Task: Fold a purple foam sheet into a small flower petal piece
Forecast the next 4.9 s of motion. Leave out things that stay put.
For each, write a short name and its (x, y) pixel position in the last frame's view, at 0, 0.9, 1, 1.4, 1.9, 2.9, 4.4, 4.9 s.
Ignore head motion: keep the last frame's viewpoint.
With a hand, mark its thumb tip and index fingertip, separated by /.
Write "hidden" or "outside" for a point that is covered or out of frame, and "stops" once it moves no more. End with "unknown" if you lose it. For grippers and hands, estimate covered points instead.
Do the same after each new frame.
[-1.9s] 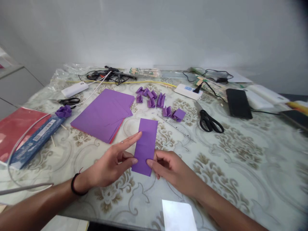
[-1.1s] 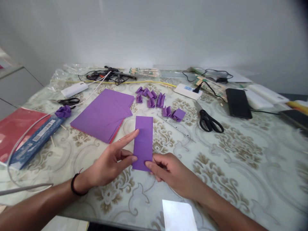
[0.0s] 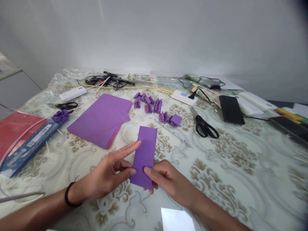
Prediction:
folded purple sheet: (144, 157) (147, 162) (147, 162) (143, 166) (142, 173) (139, 182) (136, 180) (137, 175)
left hand: (137, 171)/(141, 141) (139, 175)/(142, 143) (139, 173)/(141, 141) (139, 169)/(127, 180) (141, 170)/(138, 184) (140, 173)/(125, 184) (139, 169)/(124, 181) (138, 167)/(123, 179)
right hand: (143, 166)/(148, 194) (146, 163)/(155, 187) (146, 162)/(154, 186) (140, 168)/(152, 188) (142, 168)/(153, 193) (149, 161)/(158, 181) (152, 154)/(157, 176) (147, 158)/(154, 177)

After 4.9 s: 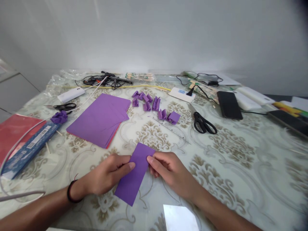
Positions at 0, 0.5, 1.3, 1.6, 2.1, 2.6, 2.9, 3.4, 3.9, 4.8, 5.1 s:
folded purple sheet: (135, 173) (135, 172) (138, 165) (138, 162) (138, 161) (139, 147) (140, 143) (145, 153) (140, 145) (136, 147) (137, 146)
left hand: (136, 165)/(123, 177) (136, 163)/(122, 174) (138, 167)/(129, 174) (139, 176)/(135, 173) (138, 174)/(133, 172) (133, 158)/(129, 148) (131, 152)/(124, 140) (135, 163)/(130, 150) (132, 156)/(126, 142) (131, 156)/(131, 162) (132, 156)/(128, 164)
right hand: (145, 156)/(153, 174) (144, 157)/(152, 174) (141, 169)/(147, 178) (141, 170)/(147, 179) (147, 163)/(155, 172) (157, 148)/(163, 160) (155, 148)/(160, 157) (143, 162)/(154, 173) (162, 144)/(167, 156) (150, 157)/(149, 159) (150, 158)/(150, 160)

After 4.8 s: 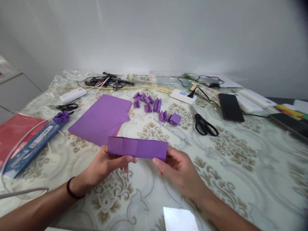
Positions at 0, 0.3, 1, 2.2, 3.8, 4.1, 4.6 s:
folded purple sheet: (138, 148) (139, 147) (136, 153) (144, 158) (150, 180) (145, 170) (136, 153)
left hand: (133, 157)/(132, 163) (133, 157)/(130, 164) (134, 161)/(128, 168) (138, 166)/(130, 172) (140, 184)/(134, 189) (137, 175)/(128, 178) (132, 162)/(123, 171)
right hand: (152, 158)/(151, 160) (152, 159)/(151, 161) (145, 167)/(147, 170) (145, 170)/(147, 173) (148, 191)/(156, 200) (154, 183)/(167, 191) (162, 162)/(174, 178)

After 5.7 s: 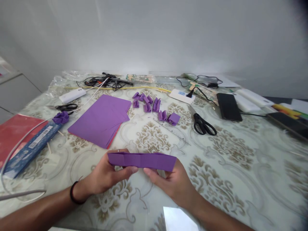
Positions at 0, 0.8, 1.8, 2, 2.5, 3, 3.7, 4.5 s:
folded purple sheet: (141, 160) (147, 154) (150, 143) (153, 147) (154, 149) (147, 144) (151, 155) (145, 159)
left hand: (138, 169)/(130, 172) (133, 162)/(125, 168) (128, 156)/(123, 161) (135, 164)/(127, 170) (136, 168)/(130, 175) (132, 163)/(124, 169) (132, 166)/(128, 172) (137, 171)/(136, 167)
right hand: (144, 167)/(145, 173) (147, 162)/(152, 170) (158, 153)/(165, 164) (152, 157)/(161, 169) (152, 157)/(162, 168) (166, 144)/(176, 154) (147, 161)/(151, 161) (144, 165)/(144, 167)

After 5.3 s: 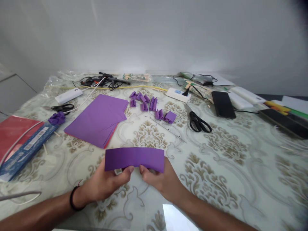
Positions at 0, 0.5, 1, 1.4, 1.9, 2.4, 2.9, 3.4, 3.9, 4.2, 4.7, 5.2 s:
folded purple sheet: (135, 158) (122, 148) (133, 155) (134, 157) (150, 143) (140, 149) (139, 152) (142, 157) (143, 154) (140, 152) (136, 151) (131, 146)
left hand: (133, 167)/(130, 166) (123, 156)/(113, 164) (131, 163)/(126, 165) (132, 166)/(126, 166) (120, 150)/(116, 152) (120, 142)/(125, 159) (122, 146)/(127, 152) (126, 150)/(130, 153) (128, 150)/(134, 152) (129, 151)/(135, 150) (128, 150)/(129, 150) (125, 148)/(121, 137)
right hand: (136, 167)/(142, 166) (145, 158)/(152, 160) (137, 165)/(143, 171) (136, 164)/(141, 170) (150, 150)/(158, 160) (143, 156)/(141, 154) (142, 157)/(145, 162) (142, 158)/(143, 163) (145, 156)/(143, 141) (143, 157)/(143, 141) (147, 151)/(149, 136) (148, 151)/(149, 136)

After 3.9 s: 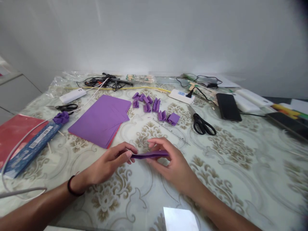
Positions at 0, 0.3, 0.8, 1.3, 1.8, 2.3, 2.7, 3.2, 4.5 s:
folded purple sheet: (147, 156) (144, 153) (139, 152) (134, 147) (135, 152) (135, 150) (140, 144) (142, 143) (140, 144)
left hand: (132, 151)/(137, 153) (132, 152)/(138, 152) (131, 151)/(132, 151) (128, 149)/(124, 138) (130, 148)/(127, 146) (126, 143)/(125, 141) (117, 136)/(108, 135) (127, 151)/(129, 144) (128, 149)/(123, 158)
right hand: (148, 157)/(146, 143) (146, 158)/(146, 143) (151, 152)/(153, 137) (152, 153)/(153, 138) (145, 163)/(142, 154) (145, 164)/(142, 158) (155, 148)/(153, 154) (158, 146)/(156, 157) (151, 150)/(155, 159)

